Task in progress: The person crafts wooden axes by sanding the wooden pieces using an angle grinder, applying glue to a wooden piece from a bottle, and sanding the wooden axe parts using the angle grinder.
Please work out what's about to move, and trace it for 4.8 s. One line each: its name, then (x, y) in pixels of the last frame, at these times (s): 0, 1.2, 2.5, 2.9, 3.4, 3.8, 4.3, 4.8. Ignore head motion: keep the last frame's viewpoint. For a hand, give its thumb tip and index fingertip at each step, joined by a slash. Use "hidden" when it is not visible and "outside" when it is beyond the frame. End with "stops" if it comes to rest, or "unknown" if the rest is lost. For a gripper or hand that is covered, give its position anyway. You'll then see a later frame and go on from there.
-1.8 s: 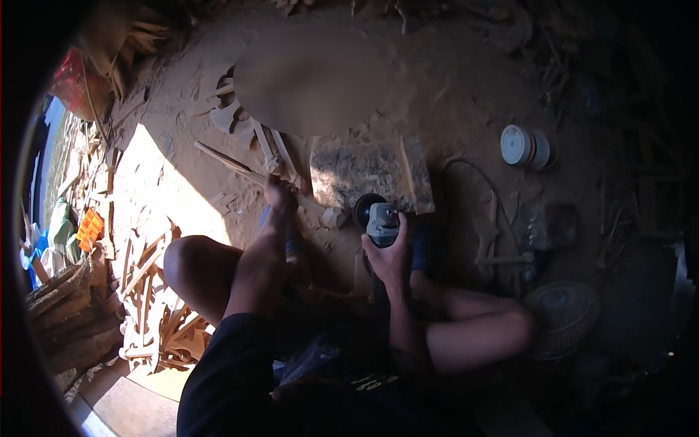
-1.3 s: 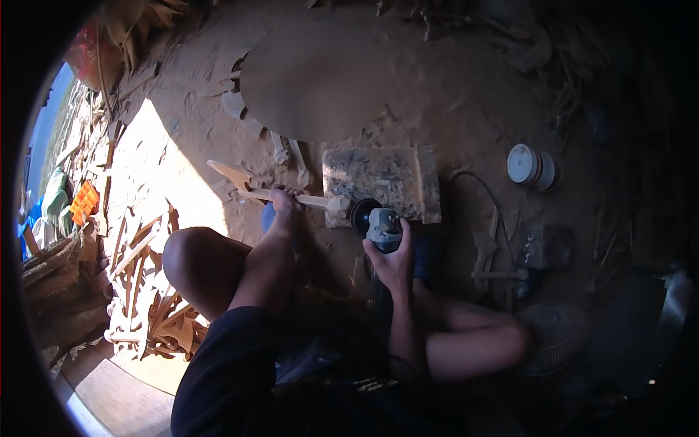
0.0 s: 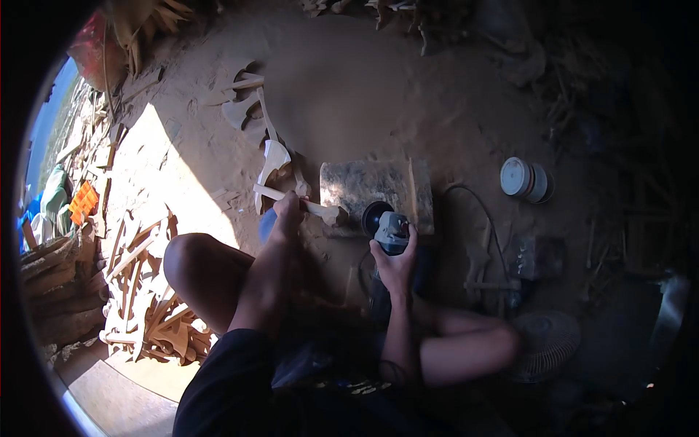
wooden axe with faceted knob: (286, 199) (285, 203) (274, 197) (274, 191) (271, 192) (272, 208) (270, 214) (271, 208)
angle grinder: (390, 237) (367, 252) (386, 246) (366, 240) (361, 237) (374, 235) (361, 231) (373, 234)
left hand: (289, 185)/(292, 195) (299, 199)/(306, 205) (274, 187)/(276, 189) (281, 180)/(283, 184) (280, 181)/(283, 186) (272, 196)/(275, 200) (271, 202)/(274, 205) (270, 193)/(275, 198)
right hand: (373, 243)/(410, 225) (352, 261)/(383, 238) (369, 253)/(404, 233) (350, 249)/(383, 226) (346, 245)/(378, 218) (357, 242)/(391, 220) (346, 240)/(378, 211) (356, 240)/(393, 216)

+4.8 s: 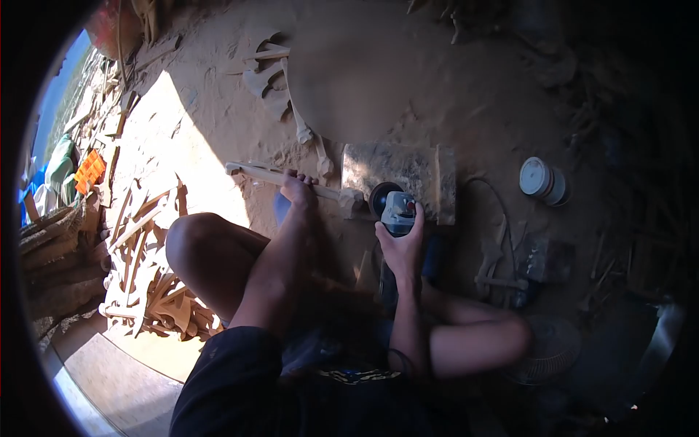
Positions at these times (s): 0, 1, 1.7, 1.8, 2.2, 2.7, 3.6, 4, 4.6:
wooden axe with faceted knob: (289, 182) (310, 144) (310, 148) (309, 151) (303, 145) (303, 145) (303, 150) (300, 146) (301, 145)
angle grinder: (398, 220) (423, 268) (408, 269) (412, 268) (406, 273) (401, 270) (399, 268) (411, 269) (394, 269)
left hand: (290, 167)/(295, 173) (324, 138)/(317, 143) (326, 144)/(326, 145) (323, 144)/(324, 146) (317, 138)/(321, 143) (319, 139)/(325, 146) (322, 143)/(323, 152) (316, 139)/(322, 147) (317, 136)/(321, 146)
right hand: (380, 223)/(419, 202) (395, 280)/(449, 228) (381, 280)/(433, 228) (383, 277)/(438, 229) (375, 282)/(438, 232) (368, 282)/(428, 231) (367, 277)/(430, 230) (375, 278)/(443, 235) (362, 281)/(425, 233)

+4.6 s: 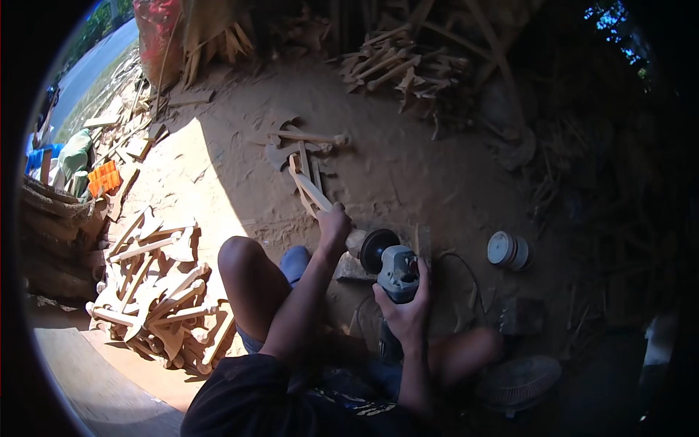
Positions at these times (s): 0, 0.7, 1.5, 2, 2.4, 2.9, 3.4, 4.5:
wooden axe with faceted knob: (328, 208) (328, 209) (325, 208) (326, 207) (306, 179) (260, 135) (277, 136) (251, 132)
angle grinder: (398, 281) (398, 280) (407, 281) (396, 277) (414, 280) (390, 264) (395, 256) hidden
left hand: (340, 203)/(341, 211) (339, 206)/(343, 215) (336, 204)/(340, 211) (339, 204)/(341, 211) (320, 172)/(319, 175) (274, 124)/(275, 127) (287, 122)/(288, 128) (257, 123)/(258, 129)
right hand: (377, 288)/(416, 258) (378, 286)/(418, 257) (386, 284)/(428, 261) (378, 284)/(417, 255) (412, 270)/(425, 258) (405, 261)/(377, 258) (383, 268)/(395, 266) (342, 211)/(346, 209)

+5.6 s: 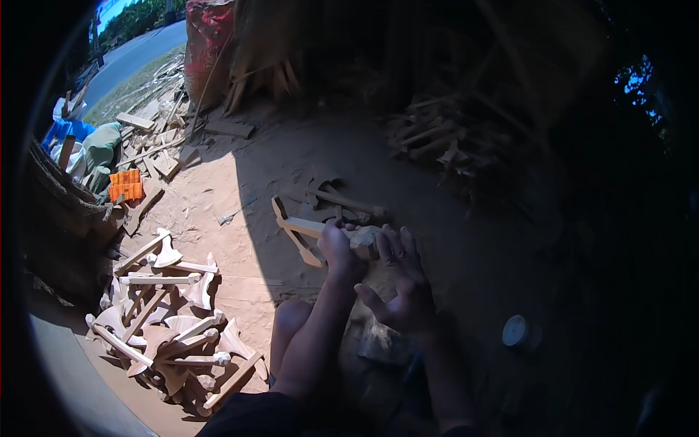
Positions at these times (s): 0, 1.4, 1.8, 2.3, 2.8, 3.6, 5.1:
wooden axe with faceted knob: (325, 232) (343, 238) (341, 237) (363, 237) (362, 234) (377, 247) (363, 240)
small white glue bottle: hidden hidden hidden hidden hidden (460, 290) (392, 370)
left hand: (338, 220)/(344, 224) (362, 231)/(362, 226) (360, 234)/(360, 228) (374, 229)/(370, 237) (374, 228)/(370, 237) (394, 239)/(392, 242) (383, 237)/(384, 242)
right hand: (363, 287)/(386, 236) (409, 314)/(419, 289) (364, 369)/(367, 369) (370, 359)/(381, 361) (364, 364)/(377, 365) (461, 304)/(465, 280) (383, 366)/(395, 361)

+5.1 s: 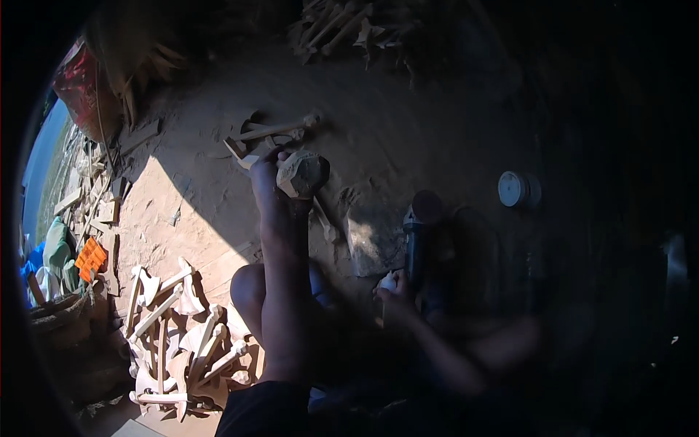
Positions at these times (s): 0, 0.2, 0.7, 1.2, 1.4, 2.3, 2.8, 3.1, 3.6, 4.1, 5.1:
wooden axe with faceted knob: (269, 166) (266, 168) (259, 168) (279, 164) (281, 168) (277, 168) (277, 167) (276, 167) (274, 166) (277, 131) (334, 142)
small white glue bottle: (389, 284) (380, 285) (380, 296) (400, 227) (399, 181) (363, 149) (360, 154) (366, 145) (373, 149) (500, 195) (510, 210)
left hand: (290, 150)/(294, 154) (303, 159)/(299, 157) (269, 159)/(277, 153) (290, 148)/(295, 151) (295, 150)/(296, 153) (292, 151)/(292, 149) (292, 149)/(294, 147) (292, 149)/(291, 149) (291, 149)/(294, 148) (311, 144)/(306, 140) (355, 166)/(356, 166)
right hand: (378, 284)/(388, 272) (368, 286)/(371, 286) (370, 287)/(380, 288) (388, 241)/(390, 213) (396, 199)/(394, 164) (379, 155)/(365, 132) (377, 159)/(362, 138) (387, 152)/(368, 130) (391, 155)/(377, 133) (505, 205)/(504, 185) (515, 214)/(514, 202)

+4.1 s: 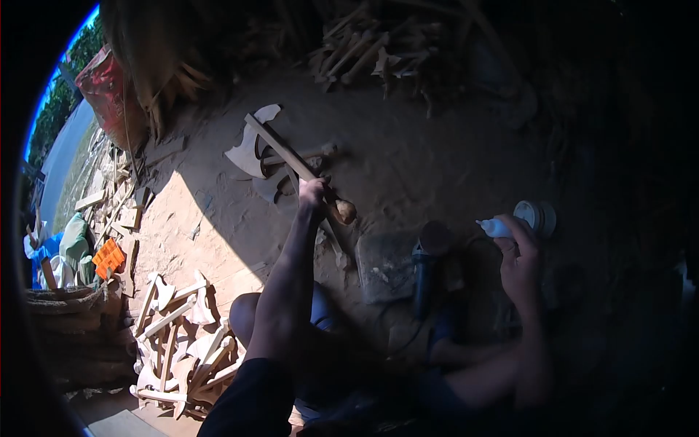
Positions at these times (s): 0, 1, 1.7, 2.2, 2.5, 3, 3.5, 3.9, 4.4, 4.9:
wooden axe with faceted knob: (292, 161) (348, 172) (362, 125) (331, 147) (330, 188) (322, 179) (313, 171) (342, 181) (372, 181) (361, 179)
angle grinder: (425, 270) (425, 270) (425, 270) (425, 270) (425, 270) (425, 270) (425, 270) (425, 266) (424, 273) (514, 275)
small white glue bottle: (497, 227) (512, 242) (507, 241) (384, 318) (375, 332) hidden hidden hidden hidden hidden
left hand: (324, 174)/(319, 170) (368, 196)/(369, 196) (377, 147)/(373, 146) (340, 143)/(335, 147) (341, 182)/(333, 189) (333, 174)/(329, 175) (330, 157)/(327, 159) (357, 169)/(347, 174) (387, 172)/(383, 178) (387, 170)/(387, 176)
right hand: (502, 238)/(500, 218) (517, 246)/(516, 233) (505, 246)/(506, 237) (383, 326)/(384, 313) (372, 335)/(376, 325) (369, 294)/(377, 291) (363, 324)/(366, 317) (405, 295)/(435, 284) (429, 275)/(421, 271) (507, 280)/(514, 258)

